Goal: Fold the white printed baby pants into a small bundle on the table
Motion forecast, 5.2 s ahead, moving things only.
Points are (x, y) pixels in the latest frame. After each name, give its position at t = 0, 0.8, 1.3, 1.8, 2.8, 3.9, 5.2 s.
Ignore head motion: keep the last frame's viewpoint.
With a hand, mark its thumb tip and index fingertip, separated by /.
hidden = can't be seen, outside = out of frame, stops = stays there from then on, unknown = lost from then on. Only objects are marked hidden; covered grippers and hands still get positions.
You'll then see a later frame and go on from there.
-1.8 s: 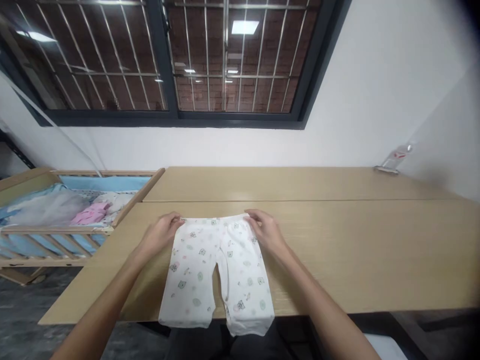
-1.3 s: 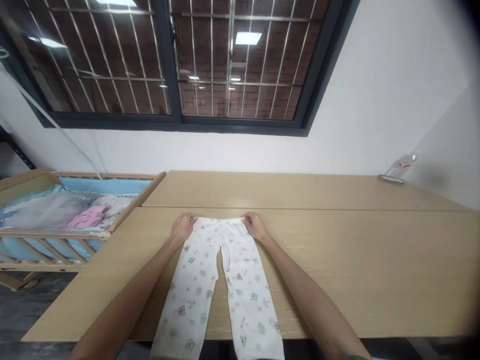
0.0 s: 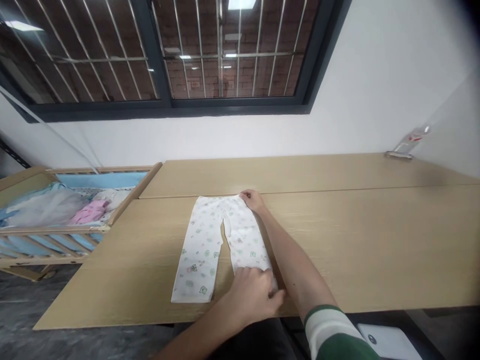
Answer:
white printed baby pants: (223, 242) (218, 242) (199, 247) (198, 252) (194, 248) (194, 248) (207, 266)
left hand: (283, 291)/(269, 292) (263, 279)/(263, 300) (206, 289)/(211, 313) (179, 297)/(175, 317) unknown
right hand: (242, 194)/(241, 195) (239, 189)/(240, 187) (207, 186)/(212, 182) (198, 198)/(200, 195) (179, 294)/(167, 270) (201, 210)/(197, 201) (236, 306)/(227, 301)

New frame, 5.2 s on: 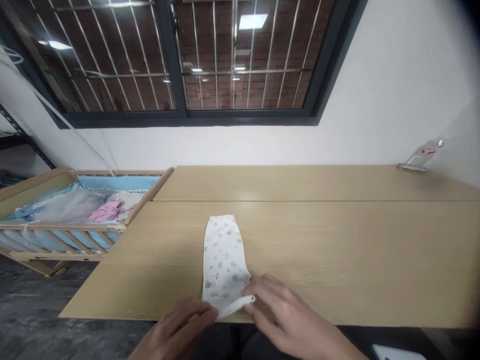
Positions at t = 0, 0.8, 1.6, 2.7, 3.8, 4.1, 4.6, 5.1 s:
white printed baby pants: (224, 265) (225, 240) (222, 234) (225, 231) (222, 224) stops
left hand: (196, 329)/(215, 314) (214, 212)/(218, 213) (240, 281)/(232, 260) (216, 240)/(215, 244) (214, 222)/(206, 211) (236, 236)/(226, 214) (223, 227)/(214, 212) (225, 232)/(212, 209)
right hand: (250, 305)/(241, 301) (233, 213)/(230, 216) (210, 251)/(201, 239) (242, 271)/(228, 237) (235, 216)/(237, 206) (222, 234)/(218, 216) (223, 228)/(226, 212) (225, 234)/(235, 208)

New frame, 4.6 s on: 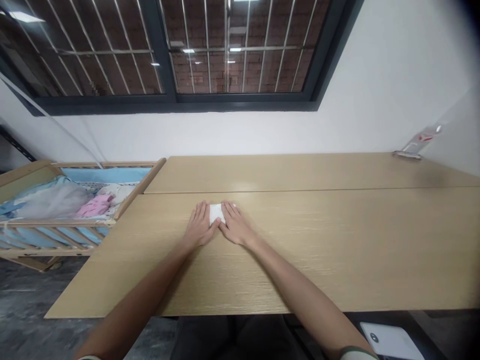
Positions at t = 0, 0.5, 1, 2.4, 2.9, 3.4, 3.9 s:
white printed baby pants: (216, 214) (216, 214) (220, 214) (229, 222) (227, 218) (227, 218) (229, 222)
left hand: (218, 219)/(209, 204) (220, 224)/(206, 200) (213, 226)/(213, 207) (224, 233)/(225, 224) (237, 254)/(238, 244) (237, 254)/(239, 235) (216, 221)/(212, 227)
right hand: (218, 220)/(222, 203) (220, 226)/(231, 199) (229, 224)/(226, 203) (236, 209)/(237, 198) (222, 232)/(212, 223) (230, 211)/(225, 199) (238, 208)/(236, 205)

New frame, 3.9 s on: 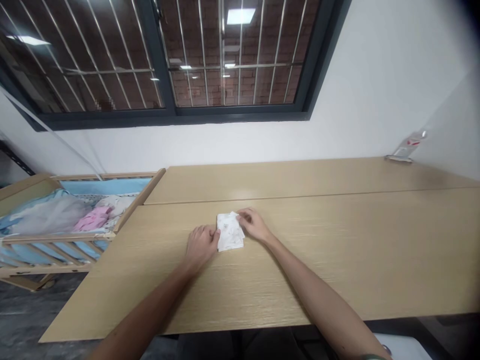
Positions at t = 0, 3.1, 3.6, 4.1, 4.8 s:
white printed baby pants: (229, 231) hidden hidden (182, 309) (231, 273)

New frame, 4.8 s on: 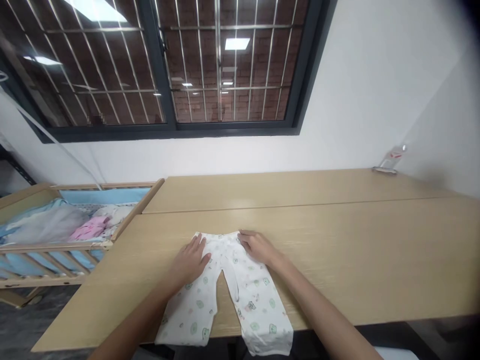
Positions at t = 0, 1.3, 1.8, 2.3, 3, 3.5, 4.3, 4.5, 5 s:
white printed baby pants: (223, 280) (220, 252) (220, 255) (220, 256) (204, 261) (197, 269) (191, 270) stops
left hand: (208, 253)/(205, 238) (259, 277)/(252, 273) (283, 310)/(274, 304) (281, 307)/(275, 303) (229, 296)/(237, 318) (178, 309)/(173, 340) (157, 319)/(156, 340) (162, 314)/(154, 327) (181, 327)/(179, 298)

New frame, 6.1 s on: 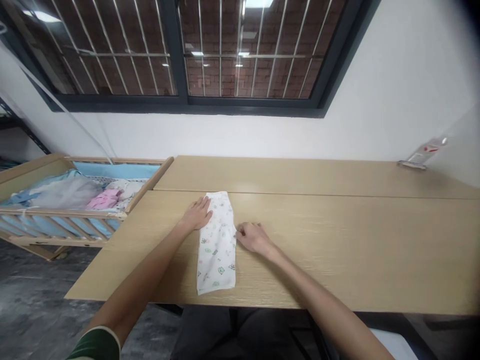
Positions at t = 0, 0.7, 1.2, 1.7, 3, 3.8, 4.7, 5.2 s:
white printed baby pants: (217, 245) (214, 241) (214, 241) (214, 241) (233, 244) (230, 230) (230, 230) (235, 230)
left hand: (210, 209)/(209, 198) (244, 309)/(233, 285) (243, 308)/(234, 279) (238, 304)/(232, 277) (212, 253)/(217, 249) (242, 273)/(233, 250) (245, 280)/(240, 251) (213, 255)/(219, 253)
right hand: (239, 232)/(240, 241) (205, 285)/(188, 271) (209, 211)/(204, 201) (211, 202)/(206, 193) (249, 244)/(238, 242) (213, 237)/(204, 219) (225, 218)/(218, 206) (237, 257)/(230, 236)

